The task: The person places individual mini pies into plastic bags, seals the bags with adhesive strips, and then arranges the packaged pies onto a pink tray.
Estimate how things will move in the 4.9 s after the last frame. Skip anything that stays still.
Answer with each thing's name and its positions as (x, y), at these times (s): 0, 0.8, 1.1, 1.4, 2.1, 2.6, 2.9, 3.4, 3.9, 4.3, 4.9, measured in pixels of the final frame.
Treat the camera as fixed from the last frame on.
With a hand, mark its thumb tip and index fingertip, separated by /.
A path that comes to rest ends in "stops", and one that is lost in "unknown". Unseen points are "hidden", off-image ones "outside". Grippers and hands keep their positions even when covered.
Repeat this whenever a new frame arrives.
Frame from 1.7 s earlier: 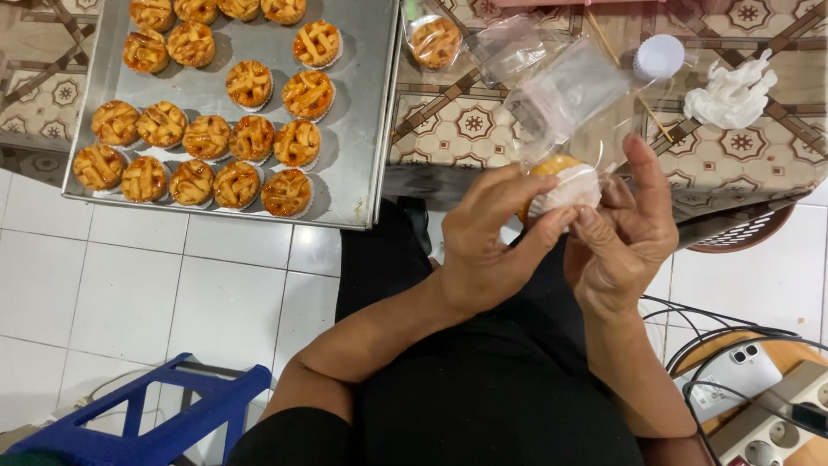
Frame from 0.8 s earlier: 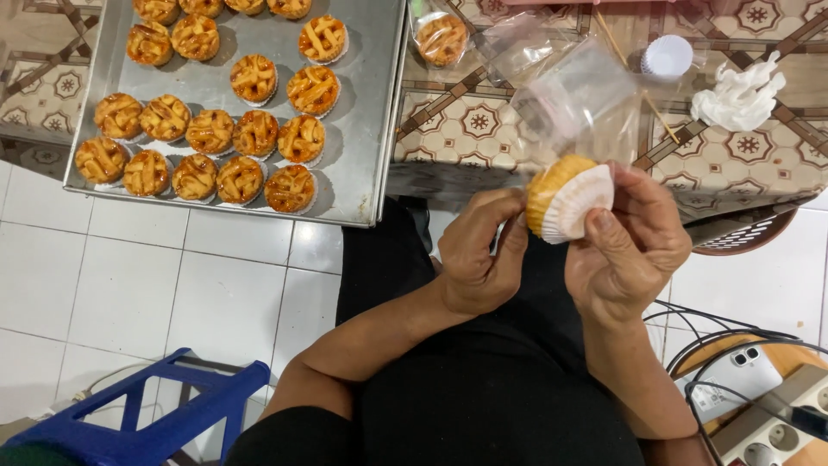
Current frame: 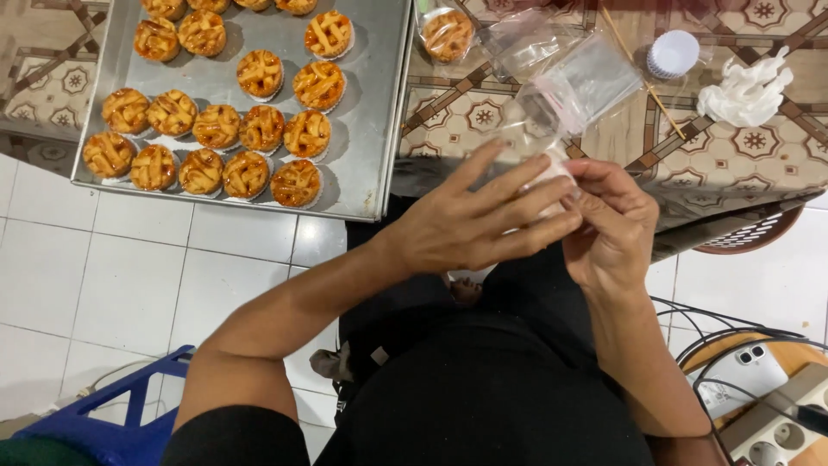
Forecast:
mini lattice pie in white paper liner: (543, 188) (571, 255) (570, 273) (563, 263) (563, 270) (562, 279) (563, 280) (560, 281) (559, 285) (556, 294) (555, 298)
clear self-adhesive plastic bag: (524, 145) (557, 282) (565, 293) (556, 292) (554, 299) (553, 309) (552, 306) (551, 305) (549, 304) (550, 307) (549, 311)
left hand: (549, 222)/(569, 208) (571, 258)/(563, 237) (573, 282)/(571, 252) (564, 276)/(557, 249) (563, 272)/(554, 253) (562, 280)/(551, 266) (555, 262)/(555, 255) (546, 255)/(550, 259) (551, 262)/(551, 263) (552, 268)/(547, 270) (551, 272)/(552, 276)
right hand: (569, 191)/(572, 167) (594, 259)/(601, 236) (576, 268)/(578, 253) (572, 270)/(571, 265) (599, 273)/(605, 264) (586, 275)/(590, 277) (586, 270)/(589, 273) (586, 273)/(586, 270) (586, 273)/(581, 275) (581, 275)/(577, 280) (583, 280)/(578, 285)

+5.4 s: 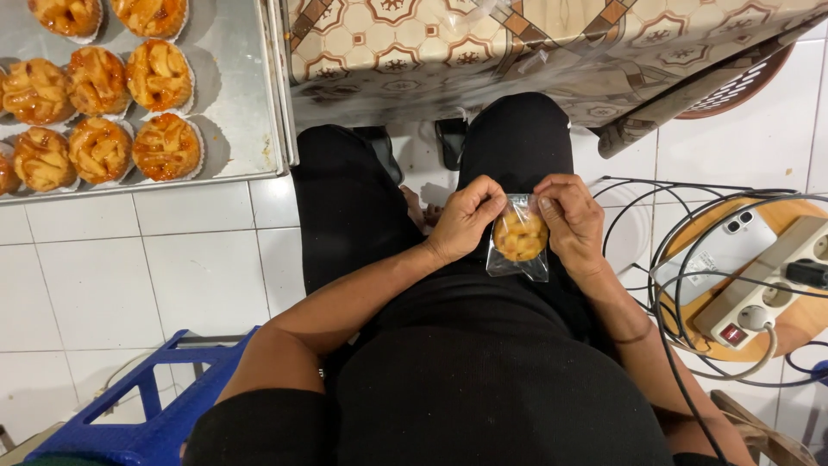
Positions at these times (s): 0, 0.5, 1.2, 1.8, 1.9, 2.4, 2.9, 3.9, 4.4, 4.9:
mini lattice pie in white paper liner: (520, 236) (521, 243) (507, 237) (538, 142) (526, 126) (524, 136) (518, 126) (512, 155) (544, 192) (547, 256)
clear self-adhesive plastic bag: (519, 238) (519, 240) (508, 229) (563, 121) (532, 118) (525, 111) (525, 100) (536, 125) (555, 159) (548, 234)
left hand: (504, 196)/(505, 205) (506, 195)/(508, 205) (507, 178)/(505, 187) (573, 200)/(516, 91) (575, 210)/(506, 76) (481, 139)/(505, 74) (487, 102)/(480, 46) (500, 111)/(475, 69) (485, 146)/(495, 143) (545, 224)/(535, 205)
right hand: (541, 195)/(536, 202) (544, 197)/(541, 205) (546, 194)/(544, 186) (642, 127)/(551, 77) (631, 155)/(558, 70) (520, 186)/(566, 85) (524, 184)/(580, 86) (570, 140)/(568, 99) (614, 121)/(600, 109) (578, 162)/(569, 153)

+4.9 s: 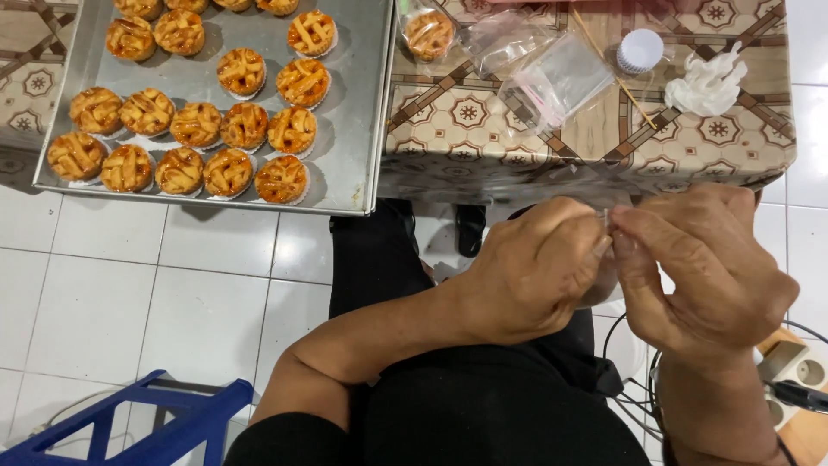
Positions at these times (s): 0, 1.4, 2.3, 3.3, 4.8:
mini lattice pie in white paper liner: (600, 274) hidden (543, 217) (560, 202) (567, 257)
clear self-adhesive plastic bag: (602, 259) hidden (551, 199) (565, 195) (567, 257)
left hand: (604, 248)/(596, 237) (585, 272)/(581, 261) (516, 180)/(519, 189) (542, 159)/(547, 150) (555, 255)/(551, 260)
right hand: (622, 218)/(618, 210) (615, 246)/(617, 261) (788, 155)/(796, 158) (595, 183)/(576, 164) (588, 264)/(582, 275)

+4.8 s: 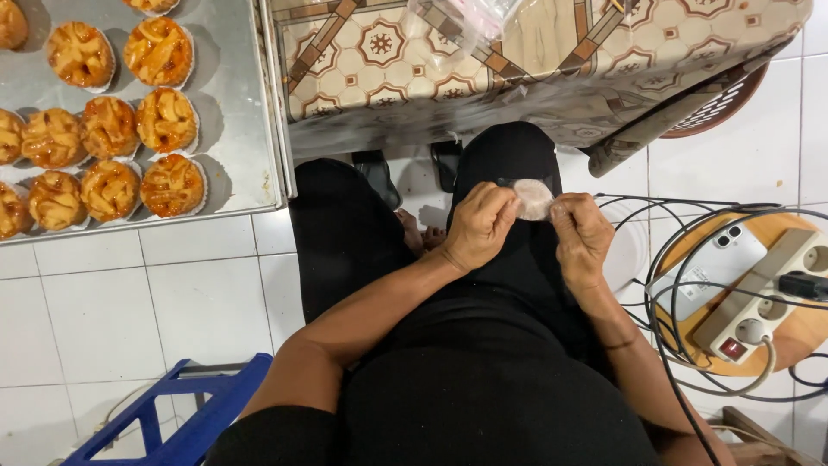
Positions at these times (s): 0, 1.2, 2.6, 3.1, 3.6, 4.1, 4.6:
mini lattice pie in white paper liner: (532, 199) (534, 205) (539, 192) (536, 195) (542, 190) (550, 228) (559, 242)
clear self-adhesive plastic bag: (532, 199) (537, 205) (539, 192) (538, 195) (547, 190) (558, 227) (568, 237)
left hand: (516, 200)/(513, 206) (508, 200)/(513, 191) (523, 194)/(538, 162) (519, 194)/(536, 164) (541, 214)/(534, 157) (557, 269)/(556, 184) (574, 294)/(568, 186)
right hand: (556, 203)/(551, 216) (574, 191)/(569, 201) (554, 147)/(549, 143) (557, 148)/(558, 140) (584, 187)/(574, 180) (618, 233)/(603, 192) (633, 256)/(631, 237)

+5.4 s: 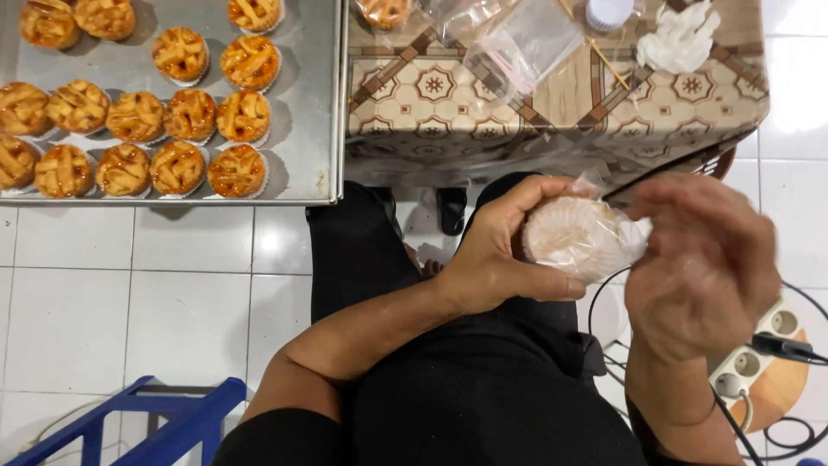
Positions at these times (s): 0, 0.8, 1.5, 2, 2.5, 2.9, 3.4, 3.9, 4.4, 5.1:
mini lattice pie in white paper liner: (571, 239) (552, 193) (534, 176) (529, 172) (520, 180) (521, 177) outside outside outside outside
clear self-adhesive plastic bag: (583, 237) (567, 193) (536, 177) (529, 173) (529, 179) (523, 177) outside outside outside outside
left hand: (581, 294)/(588, 192) (555, 247)/(568, 158) (537, 218)/(544, 138) (514, 222)/(535, 140) (487, 227)/(531, 137) (501, 218)/(528, 130) (460, 223)/(477, 194) (333, 255)/(339, 255) (330, 245)/(335, 243) (333, 240)/(342, 242)
right hand: (687, 259)/(681, 201) (595, 226)/(637, 170) (538, 219)/(549, 136) (527, 220)/(530, 130) (608, 181)/(603, 109) (537, 224)/(545, 162) outside outside outside outside

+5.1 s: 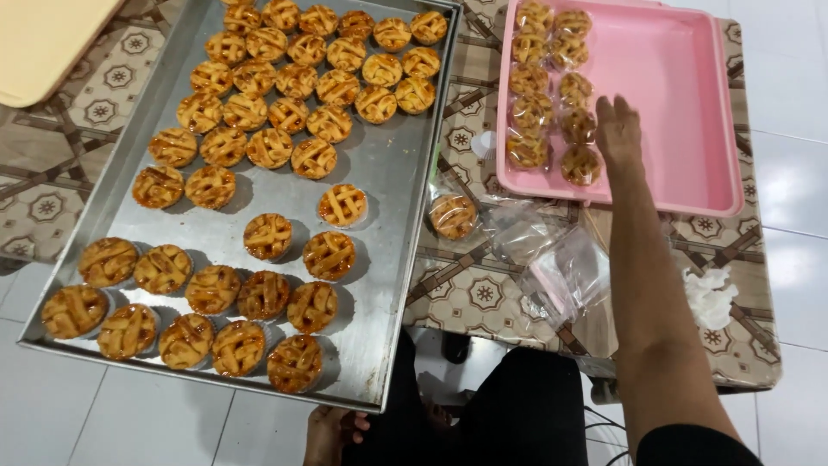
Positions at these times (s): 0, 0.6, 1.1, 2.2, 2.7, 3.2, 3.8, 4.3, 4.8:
stack of clear plastic bags: (567, 273) (567, 273) (567, 273) (567, 273) (567, 273) (567, 273) (580, 263) (584, 261) (587, 264)
left hand: (351, 400)/(358, 401) (350, 390)/(363, 388) (358, 398)/(363, 396) (368, 420)/(375, 423) (374, 416)/(367, 401) (445, 424)/(443, 403) (557, 299)/(563, 287) (573, 287)/(555, 281) (565, 280)/(559, 284)
right hand: (592, 100)/(608, 104) (566, 127)/(587, 117) (554, 150)/(586, 118) (429, 236)/(454, 196) (408, 260)/(403, 245) (559, 288)/(583, 274) (606, 257)/(594, 259) (616, 259)/(602, 265) (628, 258)/(611, 262)

